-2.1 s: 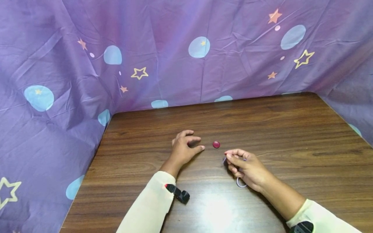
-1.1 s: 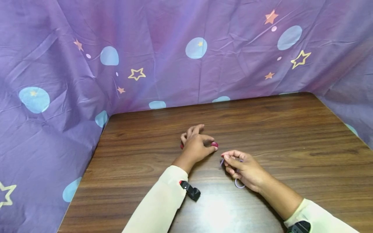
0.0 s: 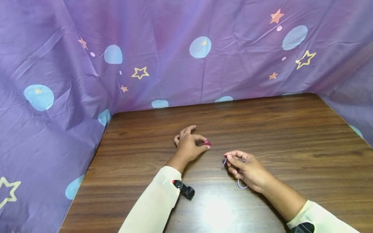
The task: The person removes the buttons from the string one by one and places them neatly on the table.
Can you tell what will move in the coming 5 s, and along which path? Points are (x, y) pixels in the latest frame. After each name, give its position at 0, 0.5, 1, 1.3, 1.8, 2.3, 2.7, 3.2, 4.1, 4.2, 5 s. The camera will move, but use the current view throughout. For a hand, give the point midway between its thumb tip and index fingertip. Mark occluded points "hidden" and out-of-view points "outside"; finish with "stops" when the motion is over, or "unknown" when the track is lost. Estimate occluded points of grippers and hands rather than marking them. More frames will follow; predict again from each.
left hand: (213, 144) (211, 144) (215, 143) (215, 143) (206, 143) (206, 144) (206, 143) (205, 137) (216, 151) (215, 152) (219, 161)

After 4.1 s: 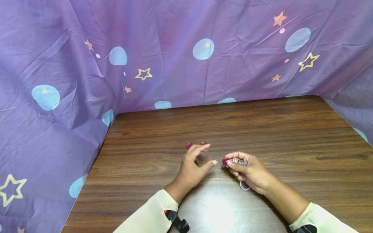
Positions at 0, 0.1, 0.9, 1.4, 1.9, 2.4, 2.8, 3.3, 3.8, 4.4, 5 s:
dark red button: (226, 161) (225, 160) (224, 162) (222, 165) (219, 167) (219, 167) (218, 167) (217, 165) (216, 164) (212, 158) (210, 147)
left hand: (218, 152) (217, 153) (221, 162) (223, 165) (223, 166) (223, 167) (222, 167) (222, 166) (221, 164) (218, 159) (215, 147)
right hand: (230, 160) (230, 160) (230, 162) (227, 164) (225, 167) (225, 167) (225, 164) (227, 165) (230, 164) (233, 160) (235, 159)

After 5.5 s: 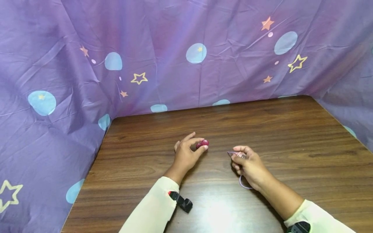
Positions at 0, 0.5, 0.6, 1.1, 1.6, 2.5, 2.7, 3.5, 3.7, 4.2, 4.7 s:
dark red button: (205, 143) (206, 142) (206, 143) (209, 144) stops
right hand: (235, 152) (235, 152) (235, 152) (238, 149) (238, 149) (237, 150) (236, 150) (234, 154) (234, 153) (229, 157) (228, 154)

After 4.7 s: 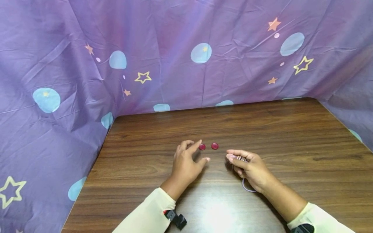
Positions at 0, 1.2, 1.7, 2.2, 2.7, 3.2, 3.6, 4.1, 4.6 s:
purple string with buttons: (241, 160) (226, 165) stops
light pink button: (230, 157) (212, 163) (210, 165) (208, 167) (207, 167) stops
left hand: (210, 149) (210, 163) (210, 163) stops
right hand: (231, 155) (218, 163) (216, 164) stops

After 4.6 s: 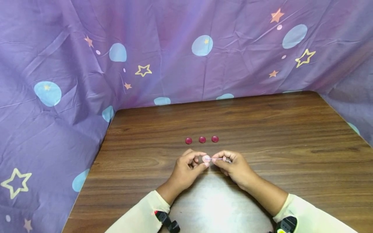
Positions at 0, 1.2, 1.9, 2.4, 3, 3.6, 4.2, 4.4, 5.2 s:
purple string with buttons: (225, 160) (228, 155) (229, 154) (229, 154) (234, 153) stops
light pink button: (206, 159) (199, 155) (187, 148) (188, 148) (189, 150) (189, 150) (189, 151) (188, 151) hidden
left hand: (212, 159) (205, 155) (193, 149) (195, 147) (195, 149) stops
right hand: (217, 160) (223, 154) (224, 152) (224, 152) (229, 148) (231, 143) (230, 147) (228, 148) (225, 149)

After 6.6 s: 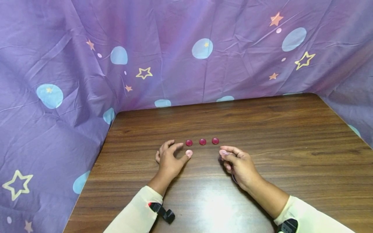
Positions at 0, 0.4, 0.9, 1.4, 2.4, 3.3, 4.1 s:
purple string with buttons: (232, 156) (232, 156) (231, 156) (230, 156) (224, 160) (222, 162) (221, 164)
left hand: (192, 148) (192, 146) (194, 146) (200, 152) (208, 158) (211, 161) (211, 161)
right hand: (225, 150) (226, 152) (224, 151) (224, 152) (217, 157) (215, 161) (214, 162)

